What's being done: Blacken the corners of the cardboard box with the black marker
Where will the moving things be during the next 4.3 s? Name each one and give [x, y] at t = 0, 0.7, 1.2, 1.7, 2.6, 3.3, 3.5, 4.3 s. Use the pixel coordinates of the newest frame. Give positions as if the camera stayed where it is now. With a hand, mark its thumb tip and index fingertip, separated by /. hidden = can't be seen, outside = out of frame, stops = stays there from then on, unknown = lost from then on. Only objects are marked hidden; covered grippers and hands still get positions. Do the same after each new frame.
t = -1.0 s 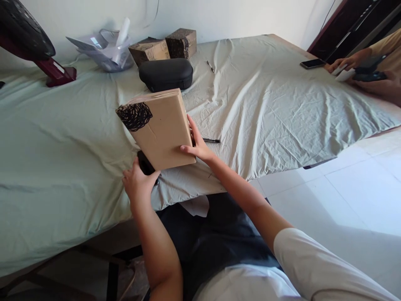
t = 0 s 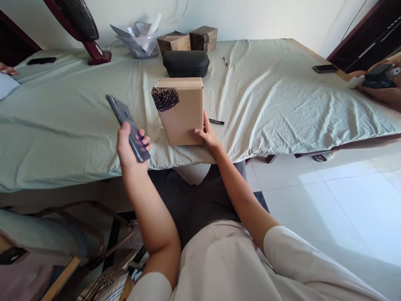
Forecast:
smartphone with blue back: [128, 128] [134, 102] [163, 114] [154, 117] [147, 128] [147, 132] [151, 128] [153, 129]
left hand: [120, 120]/[133, 131] [146, 99]/[121, 98] [180, 113]/[154, 110] [174, 116]/[143, 113] [159, 123]/[147, 127] [160, 131]/[148, 130] [161, 126]/[151, 126] [162, 128]/[149, 125]
right hand: [195, 130]/[201, 106] [198, 121]/[197, 109] [196, 123]/[198, 109] stops

